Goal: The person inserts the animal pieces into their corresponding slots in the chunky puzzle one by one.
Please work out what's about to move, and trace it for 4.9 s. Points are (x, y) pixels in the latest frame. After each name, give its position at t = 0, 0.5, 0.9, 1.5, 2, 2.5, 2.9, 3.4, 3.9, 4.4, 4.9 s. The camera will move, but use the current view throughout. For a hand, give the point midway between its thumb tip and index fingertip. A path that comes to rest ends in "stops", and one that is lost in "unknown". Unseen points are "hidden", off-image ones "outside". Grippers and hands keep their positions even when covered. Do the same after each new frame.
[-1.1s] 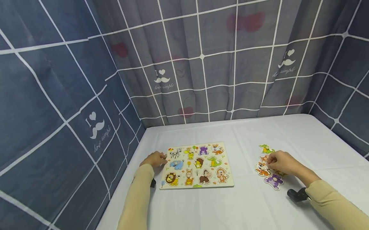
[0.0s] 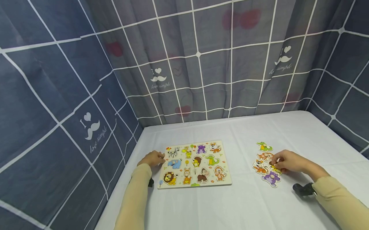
brown and yellow hedgehog puzzle piece: (276, 168) (276, 167) (277, 167) (275, 165) (270, 164) (265, 161) (259, 161) (251, 162) (245, 162) (238, 163) (229, 163)
right hand: (275, 169) (275, 169) (277, 168) (274, 164) (268, 162) (263, 161) (258, 160) (249, 161) (243, 162) (236, 162) (228, 162)

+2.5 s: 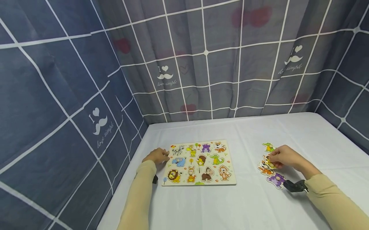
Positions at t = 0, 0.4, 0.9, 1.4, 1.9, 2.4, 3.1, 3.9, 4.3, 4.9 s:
brown and yellow hedgehog puzzle piece: (271, 162) (265, 162) (257, 163) (250, 163) (243, 163) (235, 163) (224, 162) (215, 160) (211, 160) (205, 161)
right hand: (269, 162) (264, 161) (254, 161) (248, 162) (241, 162) (233, 162) (222, 161) (213, 159) (210, 159) (204, 160)

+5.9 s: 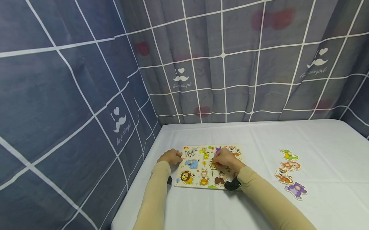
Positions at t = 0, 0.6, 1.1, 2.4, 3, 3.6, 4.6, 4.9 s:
right hand: (213, 165) (213, 165) (214, 165) (214, 165) (213, 165) (220, 161) (234, 160) (238, 160)

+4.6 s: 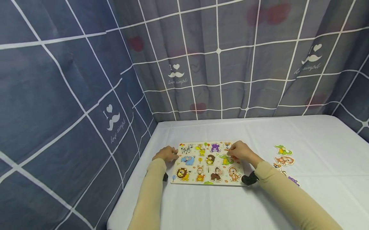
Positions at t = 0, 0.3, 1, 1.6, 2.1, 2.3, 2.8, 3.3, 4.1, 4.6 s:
right hand: (229, 157) (233, 157) (244, 155) (255, 157) (263, 163) (268, 166) (278, 171) (288, 177) (290, 184) (290, 184)

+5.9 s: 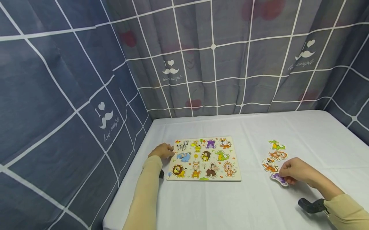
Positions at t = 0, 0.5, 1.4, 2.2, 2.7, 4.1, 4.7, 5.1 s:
purple hippo puzzle piece: (280, 179) (275, 173) (263, 165) (253, 162) (247, 159) (230, 152) (224, 149) (219, 147)
right hand: (282, 177) (276, 174) (262, 164) (252, 162) (246, 159) (229, 152) (223, 150) (219, 148)

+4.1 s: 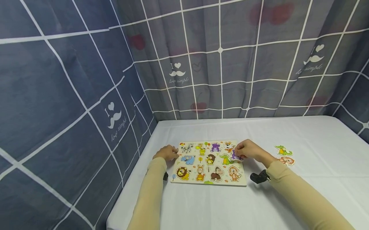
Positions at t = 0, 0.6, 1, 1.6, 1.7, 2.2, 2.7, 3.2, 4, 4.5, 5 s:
purple hippo puzzle piece: (236, 155) (229, 152) (224, 150) (219, 149) (218, 148) (216, 148) stops
right hand: (235, 155) (228, 153) (224, 151) (219, 149) (219, 149) (216, 148) stops

